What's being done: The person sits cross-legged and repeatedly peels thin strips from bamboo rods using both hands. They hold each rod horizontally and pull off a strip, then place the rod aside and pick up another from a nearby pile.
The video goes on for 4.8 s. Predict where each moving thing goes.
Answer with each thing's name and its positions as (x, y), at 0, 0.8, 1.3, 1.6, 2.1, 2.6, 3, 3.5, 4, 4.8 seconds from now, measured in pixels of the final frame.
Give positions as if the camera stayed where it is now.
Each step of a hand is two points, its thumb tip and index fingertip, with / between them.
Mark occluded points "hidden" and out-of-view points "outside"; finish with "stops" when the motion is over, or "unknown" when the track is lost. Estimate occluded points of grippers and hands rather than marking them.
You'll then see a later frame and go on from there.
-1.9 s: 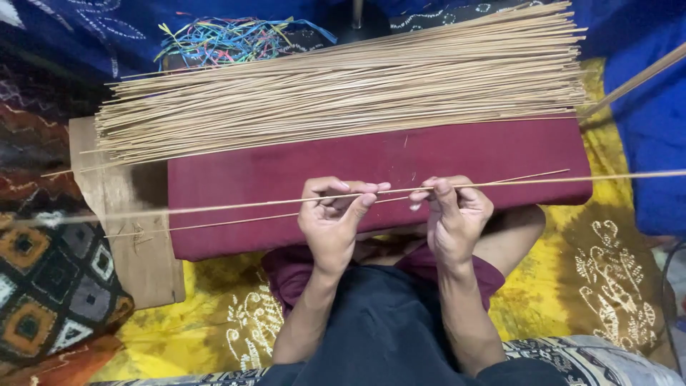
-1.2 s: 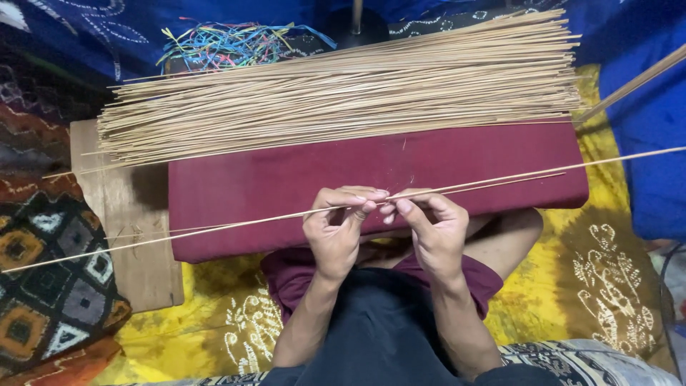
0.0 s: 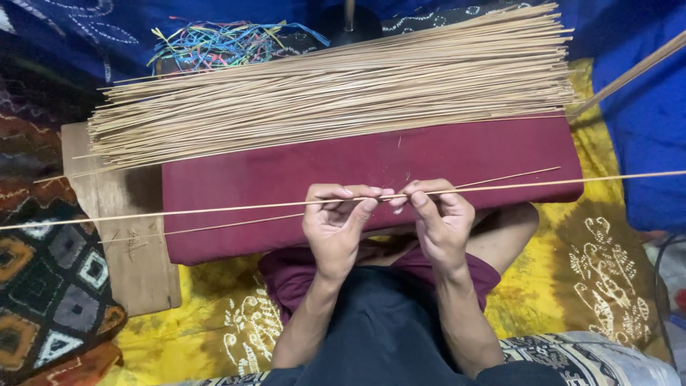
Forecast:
long thin bamboo rod: (343, 200) (344, 194) (335, 195) (323, 208) (341, 195) (350, 211) (348, 224) (349, 204) (332, 202) (325, 215)
left hand: (375, 199)/(353, 196) (356, 187)/(345, 188) (357, 191)/(332, 188) (388, 200)/(364, 199) (374, 192)/(357, 192) (394, 210)/(377, 210) (407, 213)/(385, 210) (374, 202)/(353, 198) (333, 199)/(328, 199) (351, 210)/(355, 210)
right hand: (417, 194)/(410, 192) (428, 192)/(418, 196) (447, 188)/(431, 190) (435, 190)/(417, 192) (418, 201)/(414, 195) (437, 200)/(428, 207) (431, 197)/(423, 214) (433, 194)/(418, 207) (439, 224)/(428, 198) (423, 205)/(412, 208)

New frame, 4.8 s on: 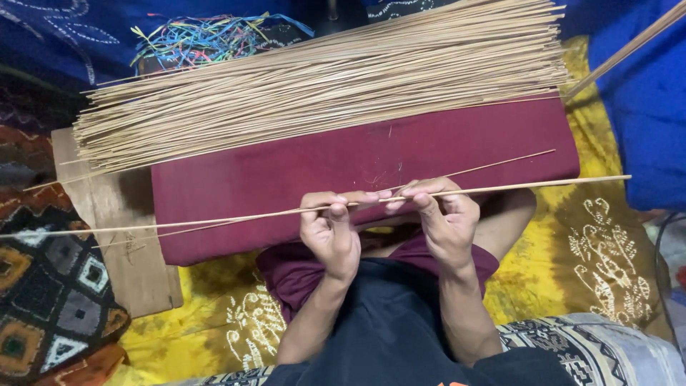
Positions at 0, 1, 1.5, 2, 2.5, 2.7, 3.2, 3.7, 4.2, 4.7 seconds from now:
long thin bamboo rod: (314, 209) (286, 192) (285, 199) (282, 204) (286, 207) (287, 202) (289, 204) (287, 201) (282, 218) (287, 202)
left hand: (339, 203)/(344, 202) (355, 182)/(350, 183) (353, 188)/(352, 192) (369, 190)/(365, 193) (370, 192)/(368, 196) (369, 190)/(368, 194) (347, 195)/(370, 195) (346, 191)/(368, 194) (356, 196)/(376, 195) (340, 191)/(363, 192)
right hand: (414, 194)/(402, 198) (461, 170)/(446, 174) (433, 192)/(429, 190) (433, 182)/(424, 190) (416, 187)/(407, 194) (407, 192)/(405, 192) (399, 191)/(398, 188) (422, 186)/(414, 181) (414, 183)/(407, 187) (412, 199)/(407, 203)

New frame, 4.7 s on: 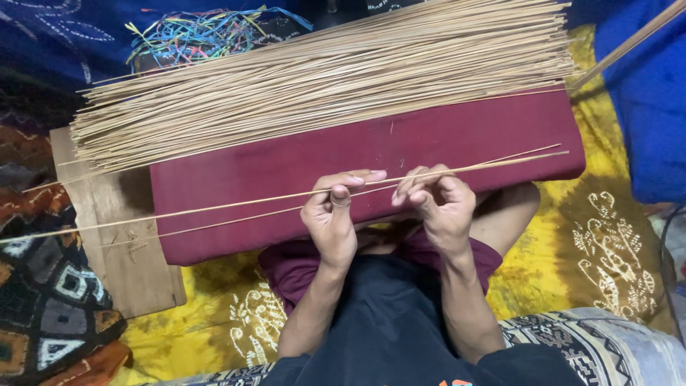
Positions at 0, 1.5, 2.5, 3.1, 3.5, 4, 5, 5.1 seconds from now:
long thin bamboo rod: (284, 197) (291, 199) (255, 200) (252, 207) (259, 216) (257, 200) (243, 201) (242, 200)
left hand: (338, 186)/(362, 187) (340, 193)/(362, 195) (354, 187)/(341, 181) (348, 192)/(352, 194) (370, 190)/(372, 193) (354, 183)/(358, 185) (366, 183)/(357, 186) (369, 181)/(361, 184)
right hand: (412, 193)/(407, 197) (424, 194)/(415, 188) (438, 176)/(426, 178) (463, 177)/(441, 180) (430, 178)/(425, 183) (409, 191)/(403, 200) (450, 174)/(437, 173) (451, 173)/(439, 172)

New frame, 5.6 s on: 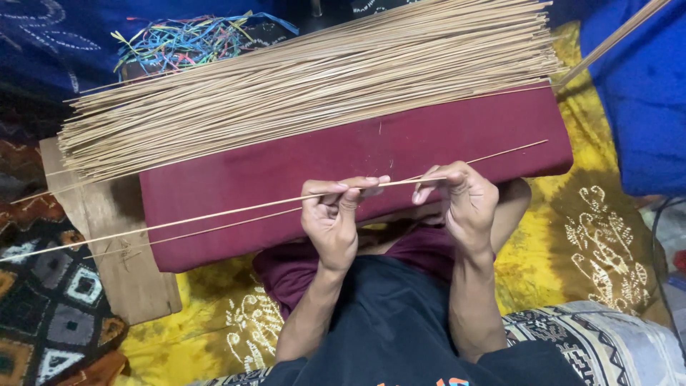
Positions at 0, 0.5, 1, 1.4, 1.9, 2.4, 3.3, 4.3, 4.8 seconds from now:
long thin bamboo rod: (227, 212) (235, 204) (243, 201) (237, 204) (237, 208) (236, 207) (234, 202) stops
left hand: (356, 185)/(347, 189) (351, 185)/(342, 187) (358, 185)/(349, 187) (345, 184)/(338, 183) (348, 183)/(341, 184) (344, 185)/(340, 187) (339, 184)/(335, 190) (340, 183)/(336, 182) (346, 186)/(340, 183)
right hand: (457, 170)/(423, 183) (456, 171)/(430, 177) (404, 188)/(399, 193) (438, 180)/(424, 167) (408, 179)/(404, 182) (427, 186)/(411, 175) (446, 179)/(419, 191) (435, 170)/(417, 171) (411, 181)/(408, 171)

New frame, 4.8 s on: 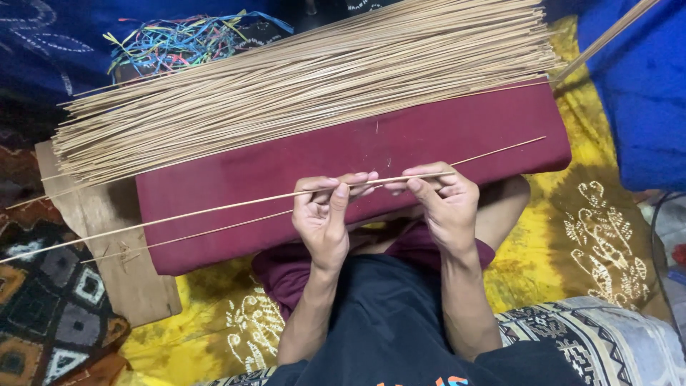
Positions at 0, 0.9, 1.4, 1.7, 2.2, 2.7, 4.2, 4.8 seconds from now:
long thin bamboo rod: (227, 206) (230, 220) (233, 226) (232, 214) (226, 216) (266, 213) (310, 207) (310, 207)
left hand: (344, 184)/(337, 182) (353, 188)/(347, 188) (358, 192)/(351, 194) (346, 189)/(341, 188) (368, 186)/(363, 183) (268, 211)/(266, 210) (304, 147)/(300, 134) (240, 135)/(254, 121)
right hand: (408, 178)/(406, 169) (421, 172)/(413, 174) (424, 178)/(422, 189) (435, 181)/(427, 182) (411, 174)/(411, 175) (525, 144)/(529, 148) (375, 97)/(375, 95) (403, 116)/(405, 113)

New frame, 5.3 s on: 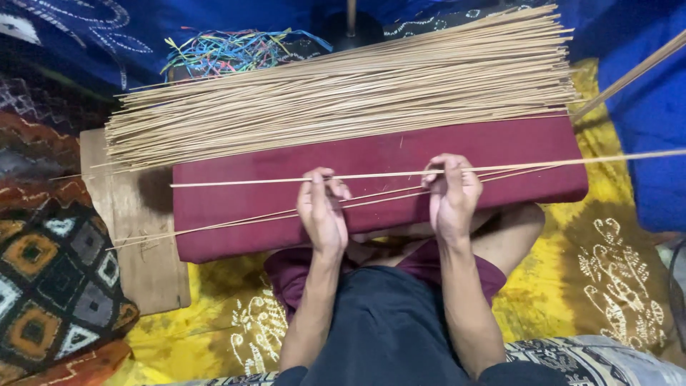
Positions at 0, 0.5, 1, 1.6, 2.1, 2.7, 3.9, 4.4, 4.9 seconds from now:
long thin bamboo rod: (429, 173) (475, 187) (488, 185) (497, 193) (502, 195) (506, 204) (503, 199) (505, 197) (503, 203)
left hand: (314, 176)/(330, 172) (319, 190)/(333, 190) (329, 195)/(343, 195) (343, 200)/(365, 197) (370, 205)/(380, 207) (347, 193)/(352, 216) (351, 204)/(359, 197) (358, 199)/(365, 198) (332, 194)/(361, 206)
right hand: (452, 159)/(434, 161) (465, 176)/(455, 182) (466, 177)/(454, 178) (450, 184)/(440, 193) (441, 192)/(428, 200) (431, 200)/(420, 208) (435, 193)/(423, 200) (441, 191)/(429, 198) (432, 198)/(420, 205)

